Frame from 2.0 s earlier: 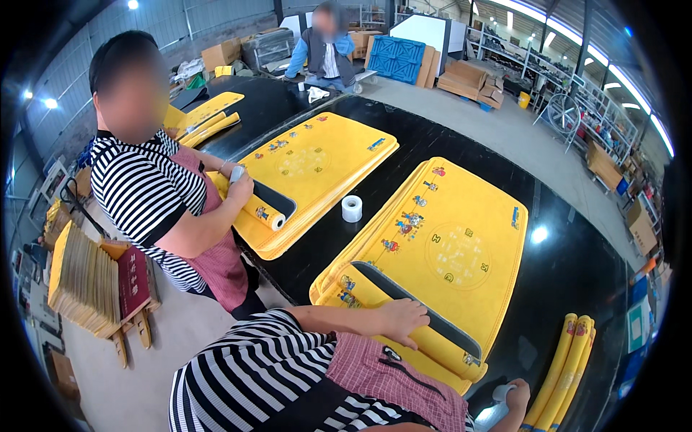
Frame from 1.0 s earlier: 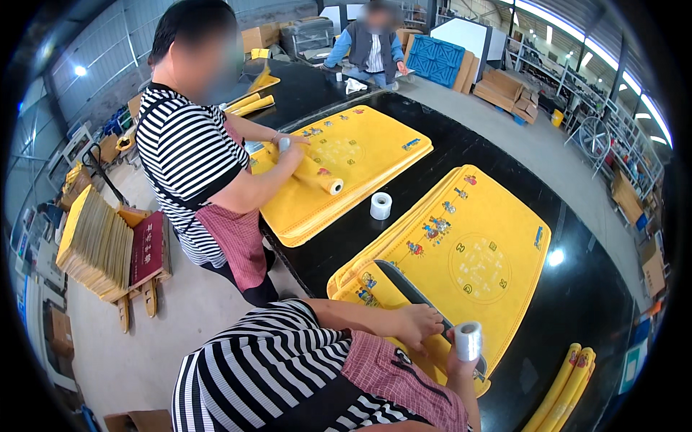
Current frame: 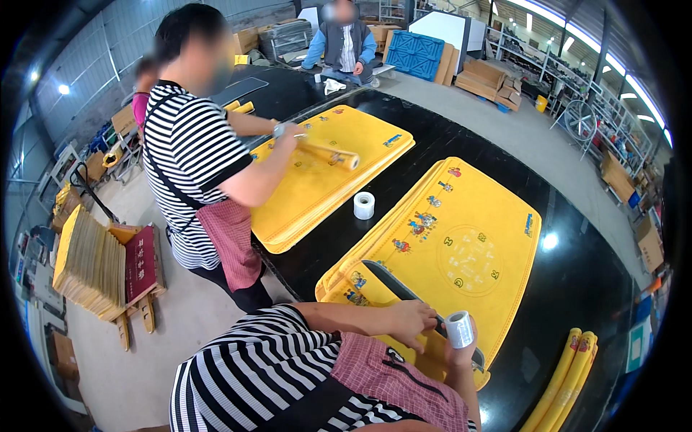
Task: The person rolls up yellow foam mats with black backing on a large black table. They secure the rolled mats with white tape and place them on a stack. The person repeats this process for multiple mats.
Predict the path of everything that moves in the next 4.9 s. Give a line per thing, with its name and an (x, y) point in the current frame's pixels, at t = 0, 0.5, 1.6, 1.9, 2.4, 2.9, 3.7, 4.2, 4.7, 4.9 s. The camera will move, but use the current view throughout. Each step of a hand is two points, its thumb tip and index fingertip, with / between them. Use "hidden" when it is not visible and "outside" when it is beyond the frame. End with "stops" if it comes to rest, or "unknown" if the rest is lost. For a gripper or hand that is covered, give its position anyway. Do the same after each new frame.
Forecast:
white tape roll: (460, 329) (460, 327) (462, 329) (446, 327) (439, 329) (423, 343) (417, 340) stops
left hand: (418, 352)/(424, 328) (418, 351)/(424, 328) (421, 351)/(427, 326) (416, 352)/(431, 326) (433, 337)/(446, 313) (437, 323)/(437, 321) (438, 323)/(435, 320) (437, 322)/(434, 317) stops
right hand: (460, 320)/(459, 322) (462, 318)/(460, 320) (468, 321)/(463, 316) (454, 319)/(453, 317) (435, 322)/(440, 320) (421, 329)/(464, 302) (411, 330)/(455, 297) (411, 331)/(453, 297) stops

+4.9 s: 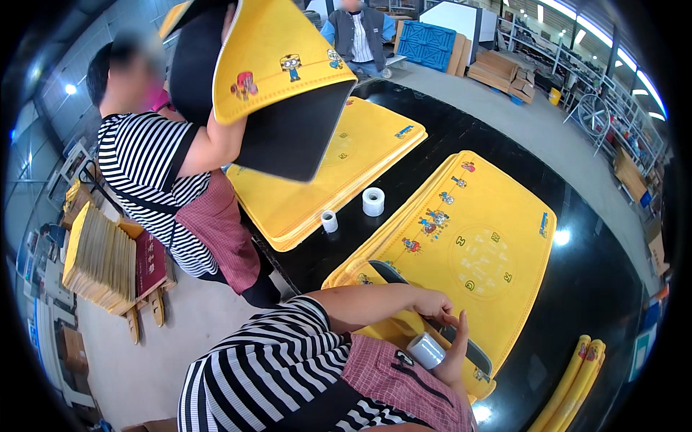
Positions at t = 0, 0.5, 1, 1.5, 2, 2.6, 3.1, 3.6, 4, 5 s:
white tape roll: (426, 351) (427, 352) (410, 357) (405, 353) (411, 349) (446, 308) (443, 309) (484, 263) (434, 338) (486, 272)
yellow foam mat with black backing: (427, 324) (421, 325) (420, 331) (423, 331) (423, 329) (434, 314) (453, 290) (468, 269) (455, 304) (473, 267)
left hand: (446, 326)/(445, 323) (442, 325)/(438, 327) (439, 319)/(435, 318) (446, 299)/(447, 301) (435, 315)/(442, 318) (413, 314)/(426, 303) (435, 290)/(452, 272) (451, 275)/(468, 258) (443, 294)/(451, 279) (468, 271)/(470, 268)
right hand: (421, 344)/(464, 313) (422, 345)/(462, 316) (420, 348)/(445, 321) (411, 345)/(441, 318) (417, 343)/(452, 314) (445, 311)/(464, 287) (443, 309)/(455, 291) (482, 267)/(482, 261) (439, 330)/(454, 308) (484, 270)/(485, 259)

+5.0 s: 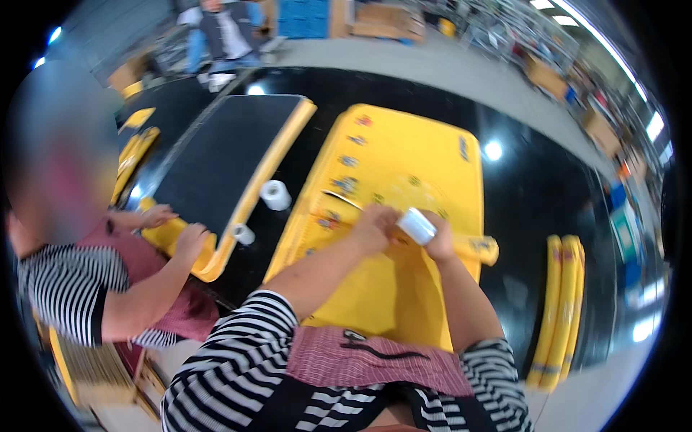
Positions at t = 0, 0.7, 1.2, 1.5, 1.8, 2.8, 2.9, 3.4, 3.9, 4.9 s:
white tape roll: (416, 227) (372, 222) (380, 215) (376, 223) (399, 242) (420, 219) (427, 223) (396, 288) (481, 277) (502, 318)
yellow foam mat with black backing: (400, 227) (401, 212) (410, 206) (412, 218) (415, 224) (404, 242) (406, 232) (413, 220) (479, 271) (535, 316)
left hand: (397, 233)/(398, 229) (362, 204)/(377, 186) (370, 195)/(383, 181) (385, 217)/(400, 206) (383, 221)/(398, 207) (388, 258)/(400, 230) (394, 245)/(404, 216) (406, 230)/(408, 208) (430, 310)/(448, 274) (288, 298)/(284, 277)
right hand: (413, 226)/(410, 214) (374, 215)/(376, 208) (378, 208)/(379, 199) (375, 219)/(379, 208) (396, 239)/(401, 223) (420, 220)/(417, 209) (422, 221)/(420, 210) (391, 284)/(389, 267) (481, 269)/(477, 260) (514, 314)/(511, 308)

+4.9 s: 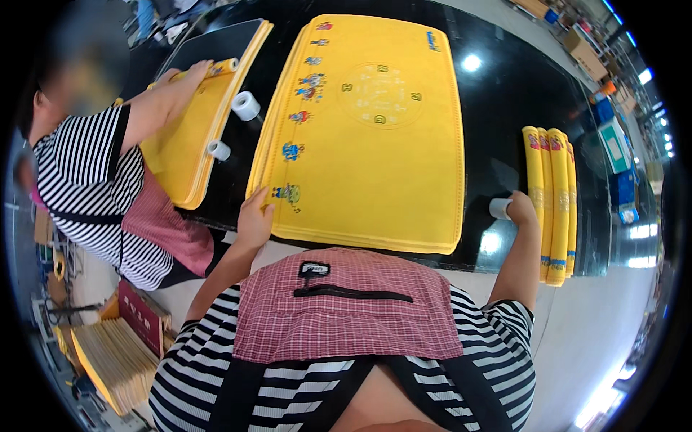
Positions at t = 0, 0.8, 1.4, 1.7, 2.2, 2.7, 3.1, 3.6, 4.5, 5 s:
yellow foam mat with black backing: (370, 127) (370, 127) (370, 127) (370, 127) (373, 120) (380, 111) (383, 31) (355, 129) outside (370, 92)
left hand: (270, 208)/(263, 187) (270, 207)/(258, 197) (266, 208)/(259, 202) (265, 206)/(261, 201) (307, 202)/(306, 187) (375, 209)/(374, 196) (306, 77)/(299, 72) (255, 211)/(259, 212) (207, 4)/outside (273, 170)/(279, 168)
right hand: (513, 205)/(509, 199) (443, 188)/(445, 173) (310, 206)/(313, 175) (336, 143)/(342, 127) (304, 175)/(303, 183) (272, 89)/(267, 99) outside (463, 219)/(454, 200) (536, 5)/outside (452, 178)/(464, 158)

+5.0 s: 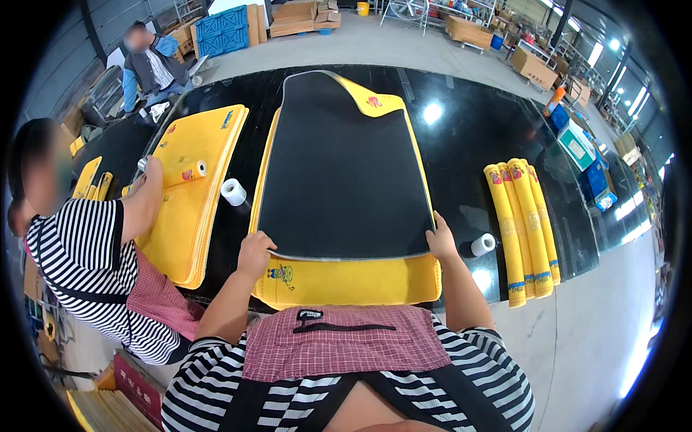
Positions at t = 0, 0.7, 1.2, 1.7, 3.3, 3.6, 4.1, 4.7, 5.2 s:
yellow foam mat with black backing: (344, 167) (343, 183) (343, 210) (345, 231) (340, 245) (341, 244) stops
left hand: (266, 251)/(272, 249) (274, 255)/(266, 256) (320, 254)/(322, 237) (322, 278)/(324, 260) (307, 284)/(314, 276) (303, 281)/(312, 274) (301, 274)/(286, 274) (301, 269)/(286, 267) (296, 280)/(290, 271)
right hand: (429, 233)/(437, 212) (451, 253)/(434, 248) (388, 247)/(391, 230) (372, 273)/(367, 256) (386, 281)/(375, 273) (400, 283)/(384, 270) (399, 271)/(405, 271) (409, 271)/(405, 265) (411, 276)/(409, 269)

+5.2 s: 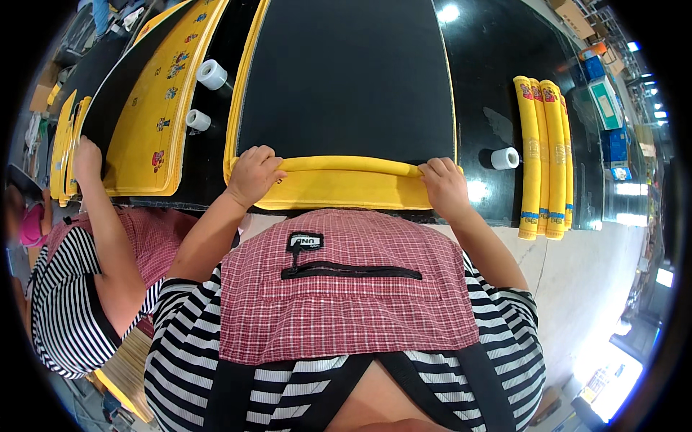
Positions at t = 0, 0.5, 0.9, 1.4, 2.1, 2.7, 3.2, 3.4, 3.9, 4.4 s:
yellow foam mat with black backing: (346, 124) (341, 117) (345, 89) (349, 78) (354, 44) (350, 42) (348, 127) (350, 106) (359, 57) (349, 146)
left hand: (286, 172)/(279, 161) (289, 161)/(290, 146) (324, 107)/(309, 73) (318, 80)/(313, 61) (338, 32)/(328, 18) (338, 59)/(324, 43) (344, 152)/(340, 121) (368, 136)/(363, 97) (334, 65)/(331, 46) (309, 160)/(304, 129)
right hand: (424, 177)/(422, 167) (421, 176)/(418, 153) (410, 108)/(415, 82) (396, 124)/(407, 92) (381, 67)/(381, 43) (379, 60)/(391, 46) (388, 140)/(388, 112) (397, 92)/(397, 72) (384, 78)/(390, 51) (392, 167)/(397, 136)

